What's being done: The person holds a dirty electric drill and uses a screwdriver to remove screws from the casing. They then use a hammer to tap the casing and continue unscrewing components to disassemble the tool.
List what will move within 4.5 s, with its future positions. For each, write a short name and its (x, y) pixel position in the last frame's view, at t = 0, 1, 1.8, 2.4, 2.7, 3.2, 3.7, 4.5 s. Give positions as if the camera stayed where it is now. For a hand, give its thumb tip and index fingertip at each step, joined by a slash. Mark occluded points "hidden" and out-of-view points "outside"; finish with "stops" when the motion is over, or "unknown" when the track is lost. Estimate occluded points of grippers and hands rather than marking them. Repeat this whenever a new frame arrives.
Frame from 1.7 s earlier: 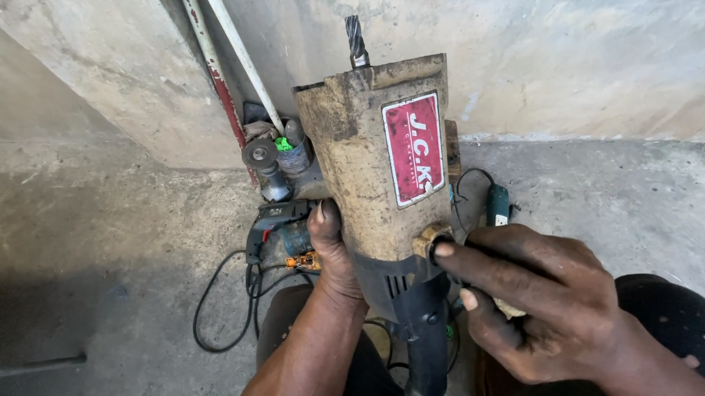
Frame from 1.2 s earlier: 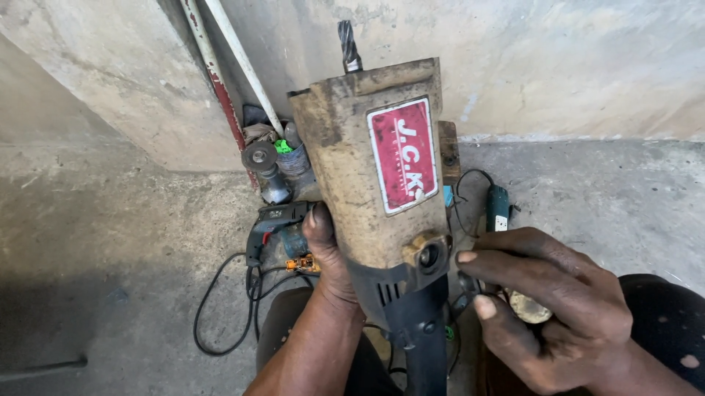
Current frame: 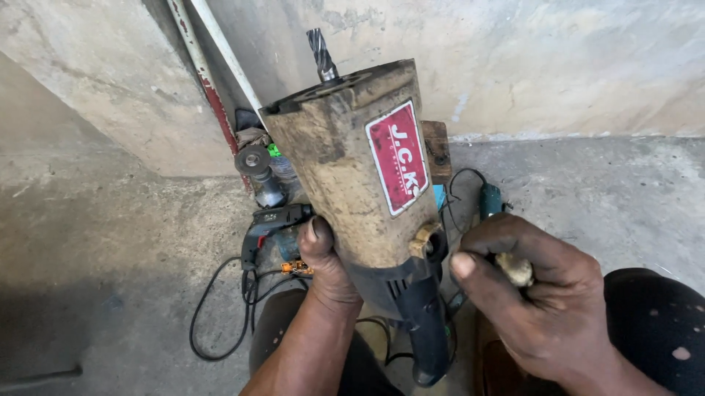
dirty beige and black J.C.K. power tool: (374, 215) (380, 214) (388, 217) (392, 212) (393, 212) (405, 217) (409, 229) (418, 231)
screwdriver with worn cream handle: (515, 271) (519, 255) (517, 276) (537, 251) (534, 260) (555, 292) (566, 277) (584, 253)
small round black brush cap: (459, 276) (452, 244) (448, 245) (465, 233) (468, 231) hidden hidden hidden
left hand: (320, 226)/(352, 175) (334, 235)/(361, 186) (336, 220)/(368, 176) (334, 203)/(379, 164) (336, 201)/(387, 166) (346, 204)/(404, 173) (349, 213)/(414, 179) (361, 216)/(427, 186)
right hand: (463, 261)/(464, 262) (462, 242)/(463, 225) (459, 250)/(467, 235) (480, 242)/(480, 222) (475, 254)/(478, 220) (510, 285)/(483, 252) (505, 300)/(475, 271) (485, 311)/(472, 273)

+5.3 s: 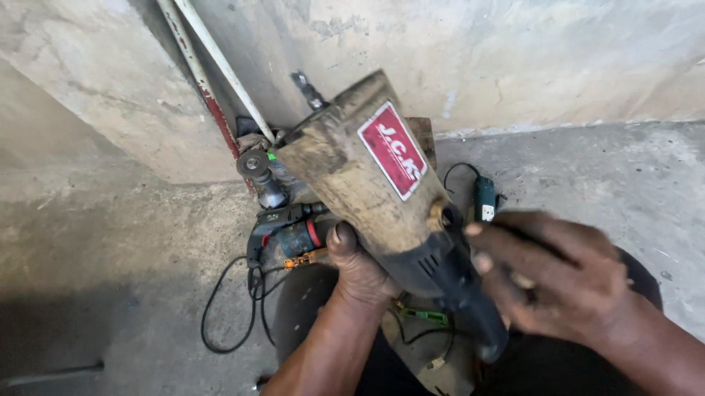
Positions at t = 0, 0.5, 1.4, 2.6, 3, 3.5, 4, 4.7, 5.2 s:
dirty beige and black J.C.K. power tool: (391, 204) (362, 188) (467, 276) (463, 317) (463, 310) (477, 313) (499, 310) (485, 321) (484, 302)
screwdriver with worn cream handle: (522, 279) (501, 234) (579, 317) (536, 288) (537, 290) (546, 287) (547, 285) (546, 322) (517, 348)
left hand: (343, 232)/(388, 177) (334, 232)/(346, 166) (457, 334)/(444, 275) (484, 385)/(469, 342) (473, 360)/(477, 327) (474, 330)/(470, 326) (480, 321)/(472, 314) (472, 325)/(465, 302) (474, 327)/(463, 300)
right hand: (486, 246)/(480, 234) (462, 231)/(453, 204) (539, 310)/(539, 280) (518, 278)/(509, 260) (517, 278)/(509, 262) (522, 276)/(512, 261) (525, 274)/(510, 254) (514, 314)/(505, 307) (483, 323)/(489, 329)

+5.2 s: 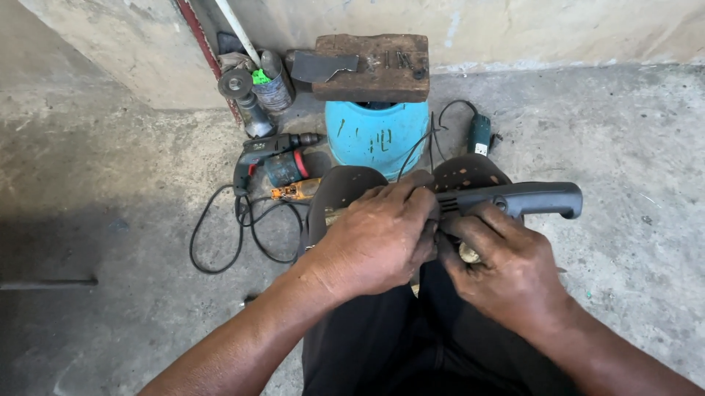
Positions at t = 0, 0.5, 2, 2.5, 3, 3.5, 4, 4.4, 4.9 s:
dirty beige and black J.C.K. power tool: (446, 211) (441, 220) (448, 233) (444, 229) (438, 230) (437, 230) (440, 225) stops
screwdriver with worn cream handle: (470, 252) (481, 229) (482, 209) (488, 200) (481, 200) (481, 197) (500, 209) stops
small round black brush cap: hidden (440, 231) hidden hidden hidden hidden (463, 206) stops
left hand: (433, 235)/(426, 209) (420, 232)/(432, 215) (435, 260)/(432, 240) (419, 272)/(436, 225) (419, 267)/(428, 232) (418, 271)/(439, 224) (418, 268)/(436, 223) (422, 262)/(436, 221) (423, 263)/(438, 223)
right hand: (442, 229)/(446, 234) (448, 225)/(444, 222) (456, 222)/(441, 212) (447, 213)/(444, 206) (445, 220)/(442, 210) (441, 217)/(440, 204) (460, 223)/(451, 193) stops

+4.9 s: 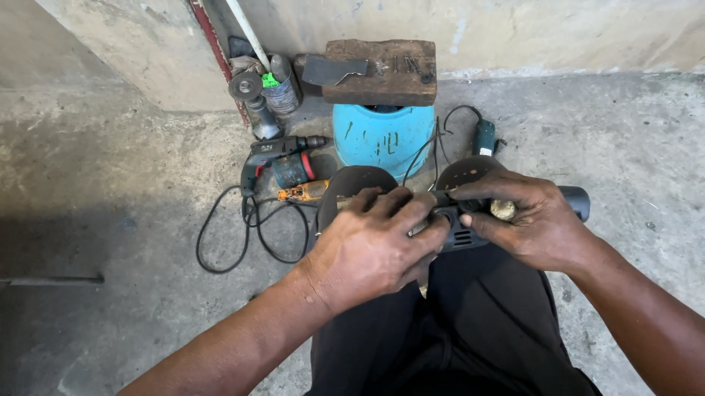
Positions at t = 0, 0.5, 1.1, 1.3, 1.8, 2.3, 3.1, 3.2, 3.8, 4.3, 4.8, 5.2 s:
dirty beige and black J.C.K. power tool: (446, 222) (444, 223) (440, 220) (438, 220) (438, 220) (433, 220) (429, 223) (428, 223) (430, 229) (432, 231) (438, 229) (438, 228)
screwdriver with worn cream handle: (503, 209) (508, 223) (491, 236) (498, 236) (488, 254) (487, 247) (487, 259) (490, 259) (491, 223) (492, 213) (504, 212) (505, 205)
small round black brush cap: (469, 206) (470, 220) (449, 224) (449, 222) (449, 225) (447, 221) (445, 230) (445, 230) (446, 228) (448, 224) (461, 224) (464, 217)
left hand: (428, 261)/(443, 222) (426, 263)/(439, 226) (425, 254)/(427, 228) (424, 253)/(430, 226) (430, 253)/(431, 227) (424, 250)/(429, 224) (422, 254)/(437, 216) (423, 256)/(438, 218) (418, 249)/(432, 219) (427, 243)/(431, 221) (436, 246)/(436, 221) (430, 245)/(434, 208)
right hand: (464, 219)/(453, 195) (469, 238)/(458, 208) (453, 241)/(447, 211) (461, 233)/(450, 217) (452, 236)/(454, 234) (449, 226)/(450, 223) (448, 234)/(452, 243) (450, 236)/(454, 243) (451, 236)/(448, 225) (455, 227)/(451, 217) (468, 228)/(469, 215) (468, 218)/(466, 208)

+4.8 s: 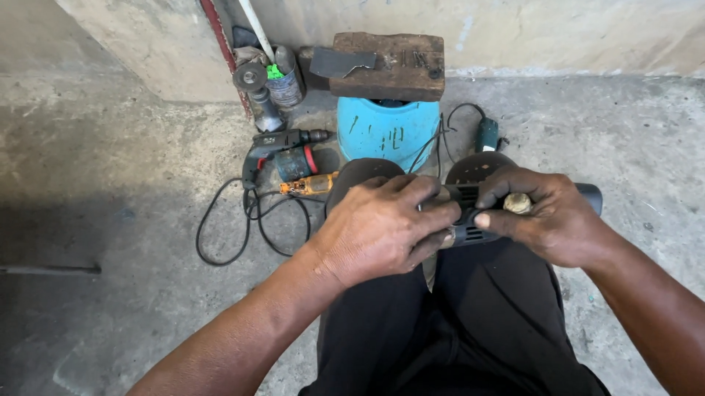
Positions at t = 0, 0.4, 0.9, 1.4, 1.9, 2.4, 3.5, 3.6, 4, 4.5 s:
screwdriver with worn cream handle: (518, 205) (519, 198) (532, 214) (542, 216) (540, 217) (521, 197) (509, 201) (511, 203) (512, 219) (514, 218)
small round black brush cap: (474, 217) (476, 210) (482, 205) (491, 201) (489, 200) (474, 213) (467, 210) (467, 210) (465, 215) (462, 216)
left hand: (452, 236)/(453, 211) (446, 235)/(451, 198) (440, 237)/(451, 203) (447, 247)/(456, 214) (448, 247)/(456, 214) (447, 244)/(452, 214) (442, 226)/(449, 205) stops
right hand: (481, 221)/(482, 208) (481, 211)/(479, 200) (491, 206)/(488, 205) (497, 200)/(497, 193) (494, 198)/(496, 193) (482, 213)/(478, 207) (471, 212)/(477, 215) (473, 218)/(475, 204) (469, 219)/(479, 209) (472, 222)/(474, 210)

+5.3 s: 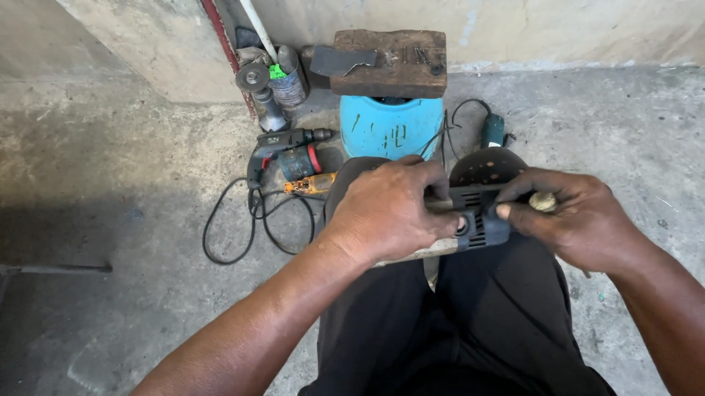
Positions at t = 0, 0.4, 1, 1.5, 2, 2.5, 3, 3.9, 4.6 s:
screwdriver with worn cream handle: (544, 205) (603, 180) (499, 177) (393, 146) (382, 129) (391, 129) (400, 136) (419, 142) (433, 153)
small round black brush cap: (497, 211) (585, 109) (468, 97) (513, 223) hidden hidden hidden hidden hidden
left hand: (457, 224)/(443, 201) (485, 207)/(483, 182) (492, 209)/(477, 197) (397, 158)/(397, 158) (379, 138)/(385, 138) (388, 141)/(391, 139) (403, 145)/(403, 145) (423, 146)/(389, 78) (440, 168)/(456, 146)
right hand: (503, 211)/(500, 205) (599, 111)/(604, 109) (488, 93)/(496, 90) (521, 220)/(513, 214) (493, 249)/(461, 228) (479, 246)/(469, 229) (474, 245)/(465, 223) (483, 229)/(484, 220) (478, 234)/(469, 226)

